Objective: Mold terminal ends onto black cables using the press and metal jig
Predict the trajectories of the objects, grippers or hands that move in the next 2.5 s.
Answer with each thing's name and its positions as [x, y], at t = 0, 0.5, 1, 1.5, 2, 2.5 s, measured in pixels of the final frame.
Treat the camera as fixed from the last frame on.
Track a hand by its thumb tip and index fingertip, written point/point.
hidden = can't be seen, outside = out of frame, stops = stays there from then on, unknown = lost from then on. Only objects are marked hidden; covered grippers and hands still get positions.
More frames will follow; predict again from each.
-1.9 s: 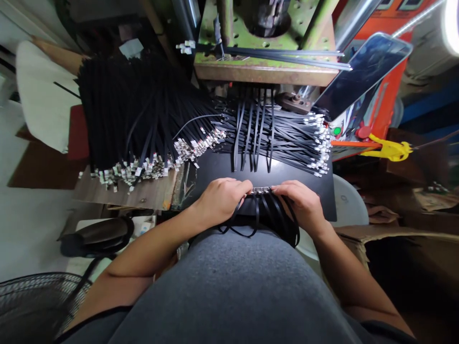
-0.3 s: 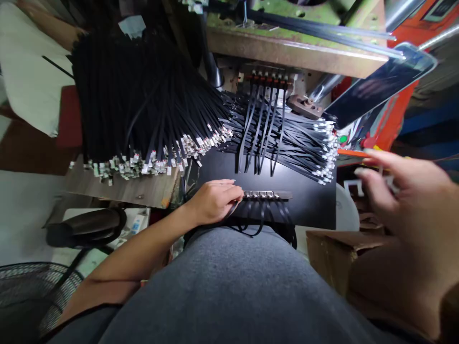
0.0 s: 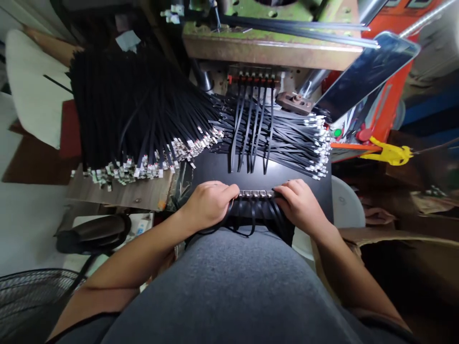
slotted metal jig bar: [255, 79] [261, 76] [262, 80] [289, 170] [287, 179] [287, 179]
small bunch of black cables: [251, 127] [252, 131] [250, 136] [265, 184] [275, 141] hidden
large bundle of black cables with molded ends: [281, 137] [281, 137] [281, 137] [281, 137] [280, 129] [271, 121]
left hand: [231, 197]/[233, 202] [235, 106]/[243, 95] [234, 89]/[238, 83] [281, 160]/[276, 166] [254, 164]/[271, 129] [256, 152]/[272, 105]
right hand: [276, 198]/[273, 194] [286, 72]/[279, 74] [278, 96]/[277, 86] [313, 182]/[296, 165] [293, 153]/[295, 127] [261, 137]/[276, 116]

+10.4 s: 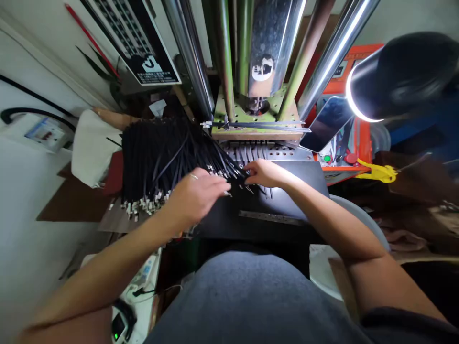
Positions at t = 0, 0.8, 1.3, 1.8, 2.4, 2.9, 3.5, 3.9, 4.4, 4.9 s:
small bunch of metal-tipped black cables: [233, 177] [233, 199] [232, 220] [254, 233] [263, 232] [261, 233] [269, 232] stops
right hand: [247, 182]/[243, 171] [327, 218]/[331, 217] [329, 224]/[326, 222] unknown

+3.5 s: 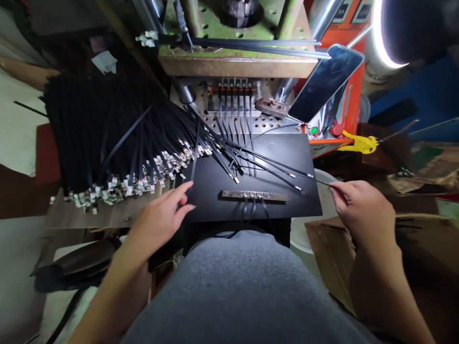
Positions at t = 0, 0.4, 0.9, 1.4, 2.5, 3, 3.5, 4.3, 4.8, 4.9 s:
left hand: [190, 202]/[191, 183] [234, 193]/[238, 176] [190, 160]/[200, 149] unknown
right hand: [329, 191]/[325, 186] [303, 205]/[293, 203] [379, 189]/[381, 172] unknown

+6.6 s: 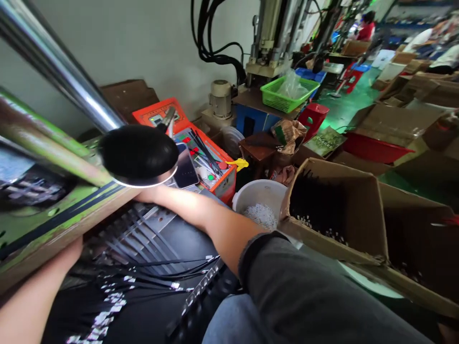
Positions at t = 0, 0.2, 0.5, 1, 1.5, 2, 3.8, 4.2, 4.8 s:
slotted metal jig bar: hidden hidden [180, 220] [182, 232] [183, 243] [186, 239] stops
slotted metal jig bar: [197, 296] [197, 296] [197, 296] [197, 296] [197, 296] [201, 302] [113, 226] [113, 226] hidden
small bunch of black cables: [136, 244] [136, 238] [169, 233] [174, 246] [150, 250] [156, 236] stops
small bunch of metal-tipped black cables: [221, 304] [221, 304] [221, 304] [221, 304] [221, 304] [220, 308] [118, 304] stops
right hand: [117, 205]/[117, 201] [126, 194]/[121, 198] [198, 215]/[195, 214] [183, 226]/[171, 224] [164, 224]/[148, 229] [224, 258]/[216, 252] [226, 302]/[227, 325] [255, 259]/[257, 270] [254, 278]/[255, 283]

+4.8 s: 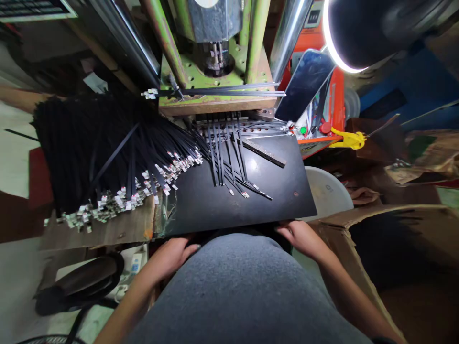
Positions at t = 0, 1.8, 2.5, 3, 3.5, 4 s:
slotted metal jig bar: [263, 155] [263, 155] [258, 167] [263, 178] stops
few looped black cables: hidden [263, 180] [264, 189] [268, 201] [263, 199] [267, 196]
left hand: [193, 241]/[200, 241] [184, 124]/[202, 120] [251, 166]/[254, 167] [251, 173]/[257, 174] [243, 174]/[246, 176] [244, 174]/[249, 175]
right hand: [280, 225]/[276, 229] [266, 147]/[265, 146] [264, 170]/[259, 173] [282, 176]/[277, 174] [276, 182]/[266, 180] [280, 182]/[268, 179]

